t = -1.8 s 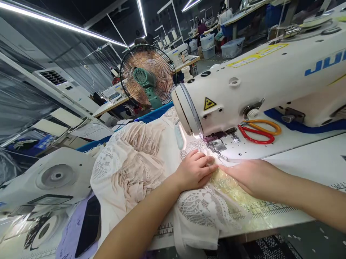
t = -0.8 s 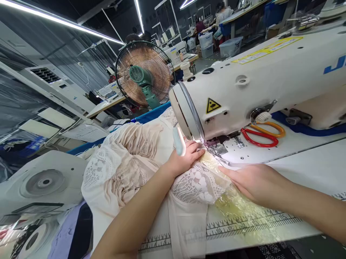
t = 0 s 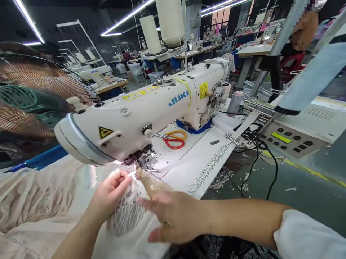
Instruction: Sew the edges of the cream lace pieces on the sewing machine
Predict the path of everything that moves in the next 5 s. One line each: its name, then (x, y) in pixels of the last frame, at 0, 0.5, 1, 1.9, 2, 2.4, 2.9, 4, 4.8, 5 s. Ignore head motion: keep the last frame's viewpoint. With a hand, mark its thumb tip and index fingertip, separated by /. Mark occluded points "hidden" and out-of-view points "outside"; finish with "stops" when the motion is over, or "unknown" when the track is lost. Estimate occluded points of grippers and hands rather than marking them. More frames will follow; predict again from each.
cream lace bra piece: (125, 200) (142, 213) (144, 212) (143, 216) (143, 216) (137, 218) (140, 215) stops
left hand: (133, 177)/(126, 184) (138, 196)/(138, 192) (141, 192)/(143, 187) (137, 211)/(142, 196) (136, 209)/(141, 196) (136, 198)/(141, 201) (139, 191)/(141, 189) (149, 191)/(144, 184) (152, 193)/(146, 180) (151, 192)/(145, 180)
right hand: (145, 241)/(139, 197) (156, 210)/(155, 204) (153, 196)/(153, 186) unknown

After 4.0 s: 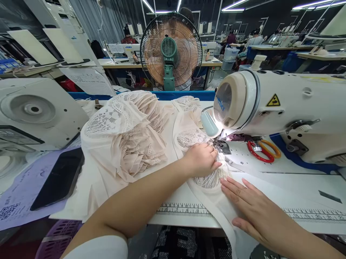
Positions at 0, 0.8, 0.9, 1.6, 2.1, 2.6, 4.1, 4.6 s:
cream lace bra piece: (202, 171) (203, 172) (202, 171) (207, 157) (205, 152) (201, 150) (204, 142) (203, 146)
left hand: (220, 165)/(214, 155) (222, 168)/(216, 154) (221, 167)/(216, 153) (207, 176)/(207, 151) (202, 168)/(197, 143) (202, 166)/(199, 141) (215, 172)/(214, 162) (227, 197)/(225, 177)
right hand: (230, 216)/(221, 189) (231, 218)/(220, 188) (230, 215)/(218, 187) (223, 201)/(217, 173) (225, 192)/(222, 169) (215, 181)/(212, 162) (242, 202)/(234, 183) (243, 208)/(233, 192)

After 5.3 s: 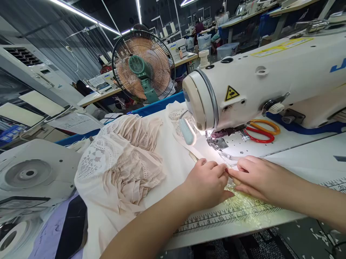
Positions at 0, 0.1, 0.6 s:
cream lace bra piece: (195, 147) (193, 146) (187, 135)
left hand: (235, 197)/(226, 176) (232, 192)/(224, 173) (222, 176)/(217, 163)
right hand: (239, 183)/(238, 179) (236, 180)/(233, 175) (227, 173)/(220, 155)

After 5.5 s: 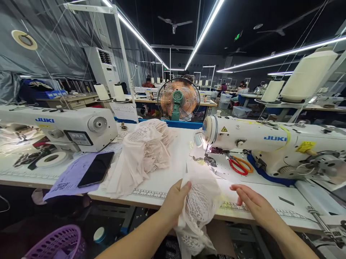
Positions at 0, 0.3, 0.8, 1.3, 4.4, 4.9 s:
cream lace bra piece: (198, 205) (207, 204) (209, 206) (214, 216) (214, 202) (206, 186)
left hand: (194, 181)/(196, 180) (202, 192)/(204, 191) (209, 194)/(206, 204) (208, 194)/(213, 198) (212, 175)/(208, 173) (215, 177)/(210, 177)
right hand: (231, 192)/(228, 196) (217, 191)/(217, 200) (214, 192)/(216, 202) (219, 192)/(226, 202) unknown

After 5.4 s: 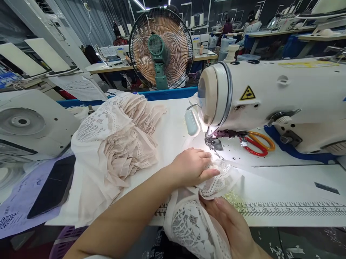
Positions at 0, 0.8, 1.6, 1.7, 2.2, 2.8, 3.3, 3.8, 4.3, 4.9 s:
cream lace bra piece: (201, 194) (195, 193) (193, 198) (192, 194) (189, 185) (188, 171) (188, 171) (191, 175) (198, 176) (200, 171)
left hand: (218, 173)/(212, 165) (208, 173)/(206, 155) (212, 180)/(218, 174) (212, 176)/(216, 173) (209, 163)/(210, 163) (201, 150)/(204, 149) (203, 154)/(206, 152) (199, 146)/(198, 149) (199, 160)/(200, 156) (199, 160)/(201, 155)
right hand: (216, 194)/(198, 177) (210, 191)/(192, 186) (236, 179)/(221, 177) (235, 178)/(219, 175) (227, 174)/(212, 163) (225, 173)/(211, 162) (223, 171)/(214, 168) (208, 200)/(200, 183) (216, 179)/(210, 172) (216, 172)/(212, 165)

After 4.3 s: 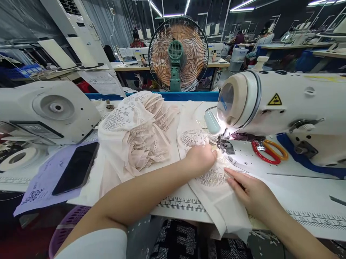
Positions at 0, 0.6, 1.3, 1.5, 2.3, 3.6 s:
cream lace bra piece: (210, 174) (212, 170) (214, 165) (215, 166) (210, 152) (211, 142)
left hand: (212, 159)/(212, 156) (211, 160)/(213, 155) (211, 153)/(209, 153) (218, 176)/(211, 152) (210, 163)/(207, 137) (223, 158)/(217, 159)
right hand: (230, 178)/(222, 172) (230, 172)/(223, 166) (231, 168)/(225, 164) (235, 179)/(226, 172) (234, 171)/(222, 159) unknown

